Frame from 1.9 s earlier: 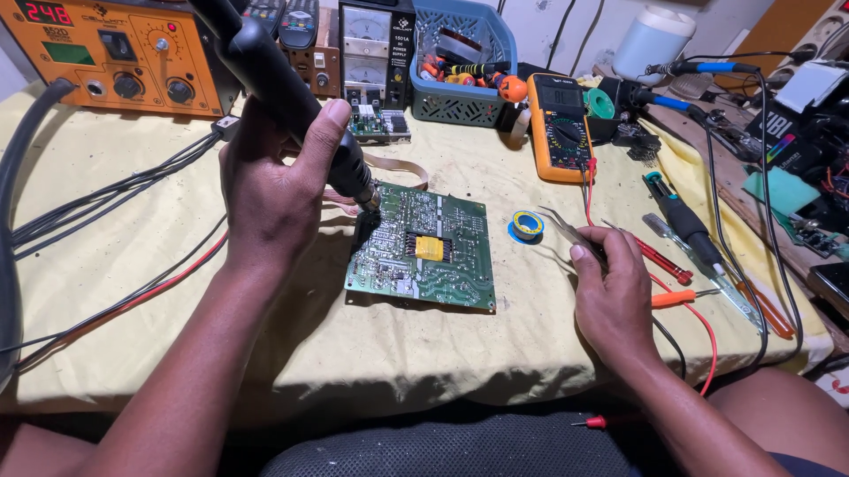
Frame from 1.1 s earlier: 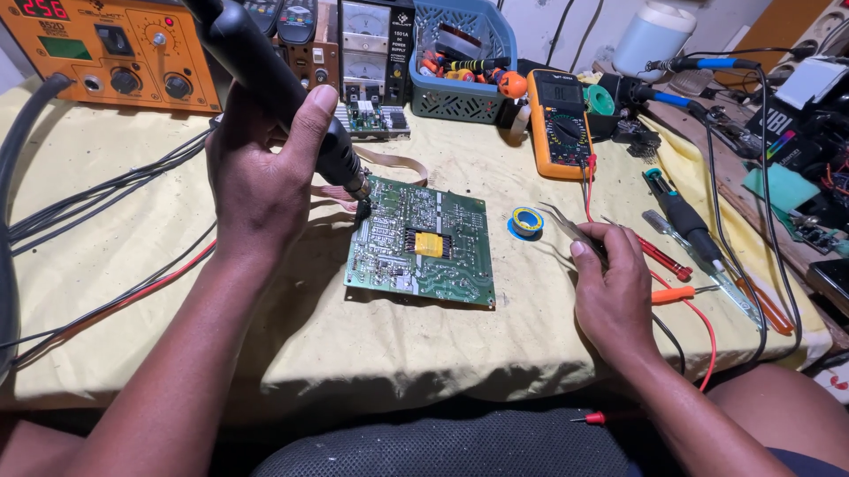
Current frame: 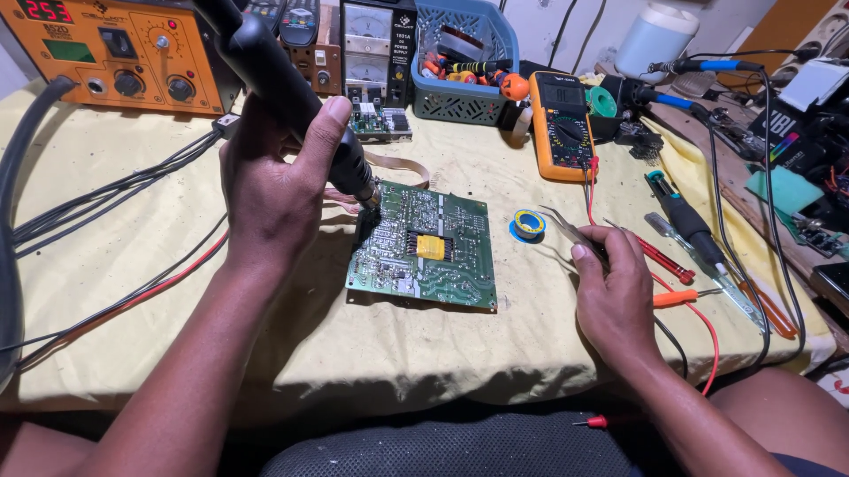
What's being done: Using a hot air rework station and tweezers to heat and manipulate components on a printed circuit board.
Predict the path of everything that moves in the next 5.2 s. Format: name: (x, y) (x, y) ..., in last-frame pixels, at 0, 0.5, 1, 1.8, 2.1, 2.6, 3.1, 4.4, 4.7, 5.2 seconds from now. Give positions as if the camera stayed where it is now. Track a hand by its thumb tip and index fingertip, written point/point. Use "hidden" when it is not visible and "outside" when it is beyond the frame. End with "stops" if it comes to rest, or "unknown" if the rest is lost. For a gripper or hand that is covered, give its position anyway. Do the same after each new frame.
black hot air gun: (292, 98) (285, 93) (280, 94) (294, 100) (284, 95) (282, 95) stops
curved metal tweezers: (574, 233) (574, 234) (576, 233) (575, 232) (575, 233) (575, 233) (452, 210) (423, 208) stops
left hand: (338, 103)/(312, 112) (334, 97)/(308, 107) (329, 99)/(303, 107) (340, 102)/(315, 110) (332, 99)/(308, 108) (332, 100)/(307, 107) (320, 90)/(296, 91) stops
right hand: (583, 250)/(581, 238) (582, 250)/(581, 237) (584, 249)/(581, 237) (584, 250)/(582, 236) (584, 250)/(581, 237) (582, 250)/(580, 237) (462, 220)/(456, 206) (432, 214)/(426, 201) stops

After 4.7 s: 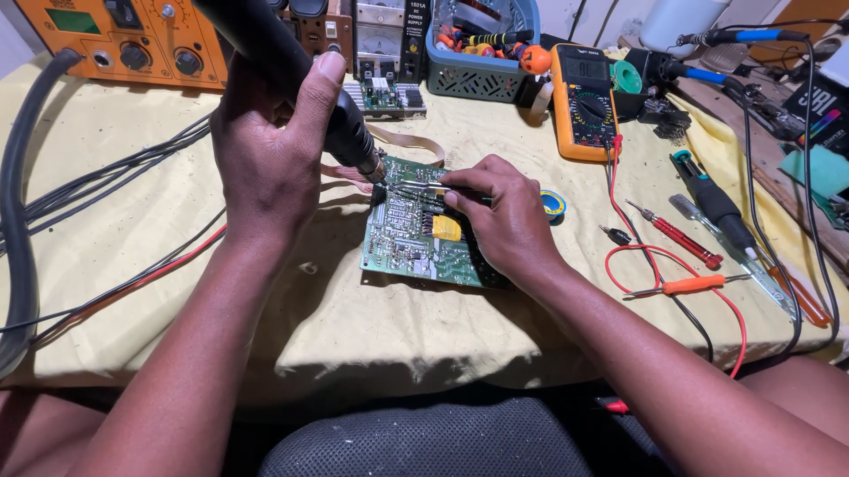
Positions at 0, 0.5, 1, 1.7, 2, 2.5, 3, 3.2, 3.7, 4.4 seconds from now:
left hand: (333, 58)/(305, 64) (333, 58)/(306, 66) (334, 59)/(307, 70) (329, 58)/(304, 69) (334, 60)/(308, 74) (335, 60)/(309, 72) (333, 59)/(309, 70) (334, 59)/(309, 72) (344, 60)/(320, 79) (327, 55)/(302, 73)

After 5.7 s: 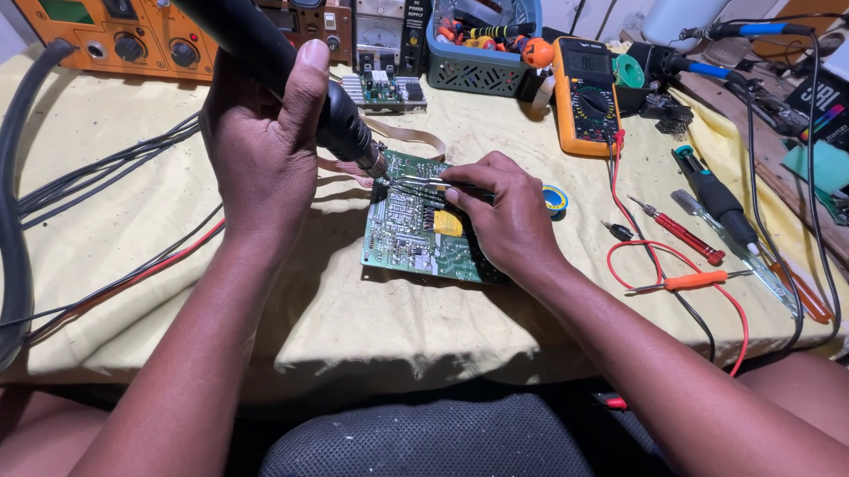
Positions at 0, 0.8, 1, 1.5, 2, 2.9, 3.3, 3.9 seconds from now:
curved metal tweezers: (438, 183) (437, 183) (437, 183) (438, 182) (438, 183) (513, 206) (542, 218) (543, 220)
right hand: (449, 190)/(442, 174) (448, 191)/(441, 175) (448, 190)/(442, 174) (448, 190)/(441, 174) (448, 189)/(441, 174) (521, 219)/(516, 200) (547, 231)/(543, 209) (546, 232)/(542, 209)

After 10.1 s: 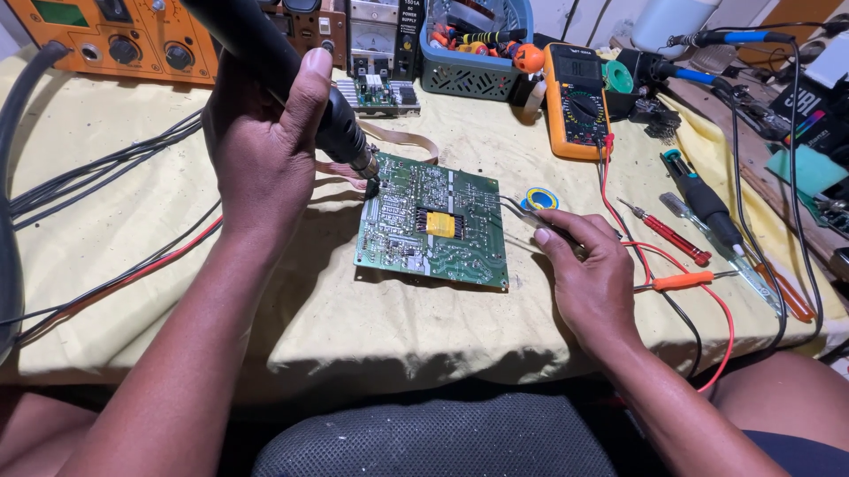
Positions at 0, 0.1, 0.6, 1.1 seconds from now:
left hand: (320, 53)/(294, 76) (321, 54)/(295, 78) (326, 56)/(301, 75) (335, 61)/(308, 77)

